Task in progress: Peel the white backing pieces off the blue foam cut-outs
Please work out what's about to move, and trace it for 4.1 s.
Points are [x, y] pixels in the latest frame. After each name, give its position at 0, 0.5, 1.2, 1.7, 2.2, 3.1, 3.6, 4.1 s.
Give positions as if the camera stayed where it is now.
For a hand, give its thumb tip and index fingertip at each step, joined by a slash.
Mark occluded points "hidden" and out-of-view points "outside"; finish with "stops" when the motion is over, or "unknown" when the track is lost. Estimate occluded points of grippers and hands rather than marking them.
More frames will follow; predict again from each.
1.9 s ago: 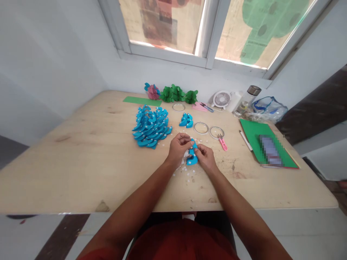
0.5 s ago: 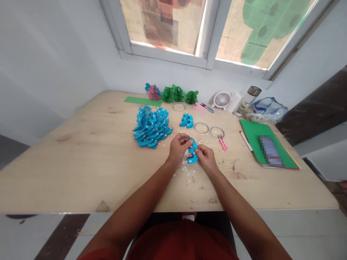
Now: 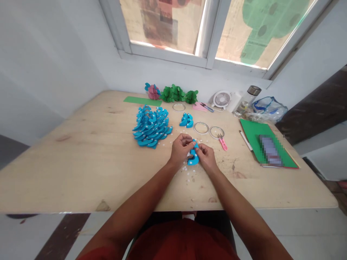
blue foam double-arc cut-out: [194, 153] [195, 152] [200, 149] [199, 147] [200, 147] [198, 148] [198, 150] [199, 151]
left hand: [197, 144]/[191, 140] [196, 143]/[192, 139] [199, 152]/[199, 146] [199, 150]/[198, 145] [199, 150]/[198, 145] [198, 147]/[197, 144] [197, 150]/[197, 145] [199, 151]/[198, 146]
right hand: [195, 148]/[195, 153] [196, 147]/[196, 150] [201, 145]/[200, 147] stops

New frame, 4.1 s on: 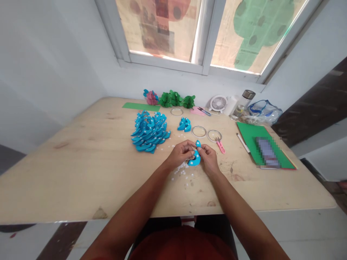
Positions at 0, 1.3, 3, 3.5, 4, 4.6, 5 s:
blue foam double-arc cut-out: [196, 155] [197, 156] [199, 159] [194, 150] [194, 149] [199, 144] [201, 143]

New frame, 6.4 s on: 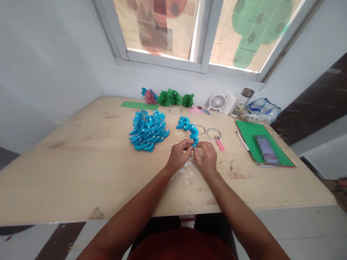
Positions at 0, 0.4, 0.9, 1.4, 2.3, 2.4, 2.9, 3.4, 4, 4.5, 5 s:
right hand: [196, 150]/[195, 148] [197, 150]/[196, 151] [199, 150]/[198, 151] [198, 150]/[196, 151] [199, 149]/[196, 150] [198, 149]/[196, 150] [201, 149]/[198, 149] [197, 149]/[195, 151] [195, 150]/[194, 151] [196, 151]/[193, 151] [203, 144]/[202, 140]

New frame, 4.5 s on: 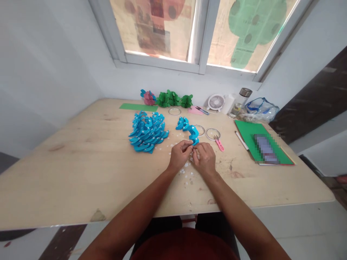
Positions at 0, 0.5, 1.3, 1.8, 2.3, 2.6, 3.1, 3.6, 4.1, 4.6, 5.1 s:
blue foam double-arc cut-out: [194, 136] [195, 138] [197, 140] [190, 145] [192, 149] [195, 154] [196, 155] [197, 155] [196, 155] [197, 156] [198, 158]
left hand: [192, 147]/[194, 145] [194, 148]/[195, 145] [194, 145]/[190, 140] [191, 144]/[190, 143] [193, 147]/[193, 147] [198, 152]/[196, 154] [198, 154]/[198, 156] [199, 153]/[198, 153] [198, 154]/[198, 155] stops
right hand: [195, 151]/[193, 151] [203, 144]/[201, 140] [198, 146]/[201, 139] [193, 150]/[195, 142] [195, 148]/[195, 141] [195, 149]/[194, 146] [196, 149]/[195, 148] [197, 148]/[195, 146] [198, 146]/[196, 146] stops

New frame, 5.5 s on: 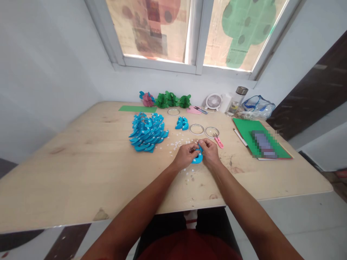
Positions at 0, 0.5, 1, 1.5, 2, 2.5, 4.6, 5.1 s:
blue foam double-arc cut-out: [198, 155] [191, 143] [188, 145] [188, 145] [195, 140] [193, 141] [175, 122] [175, 122]
left hand: [199, 152]/[200, 153] [192, 142]/[191, 141] [187, 139]/[186, 141] [186, 139]/[185, 140] [195, 145]/[193, 142] [193, 142]/[191, 140] [164, 113]/[164, 114] [140, 128]/[138, 132]
right hand: [199, 141]/[198, 144] [192, 147]/[190, 143] [191, 149]/[189, 145] [191, 150]/[188, 147] [196, 143]/[194, 142] [194, 144]/[192, 143] stops

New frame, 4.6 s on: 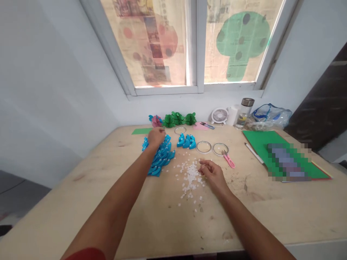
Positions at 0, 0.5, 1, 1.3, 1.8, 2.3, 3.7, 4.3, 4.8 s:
pile of blue foam cut-outs: [160, 155] [156, 155] [152, 160] [154, 166] [152, 169] [154, 172] [157, 169] stops
blue foam double-arc cut-out: hidden hidden hidden hidden hidden hidden [136, 165] [135, 164] [136, 172]
left hand: [171, 134]/[171, 134] [149, 151]/[147, 155] [133, 164]/[135, 166] [130, 168]/[132, 168] [125, 175]/[126, 176] [135, 175]/[136, 177] [134, 174]/[133, 176] [133, 168]/[130, 166] [129, 175]/[129, 168]
right hand: [202, 166]/[200, 163] [202, 168]/[199, 164] [202, 168]/[200, 163] [202, 168]/[200, 164] [198, 174]/[195, 172] [197, 177]/[194, 175] [197, 177]/[194, 175] [196, 178]/[193, 175] [182, 199]/[181, 197]

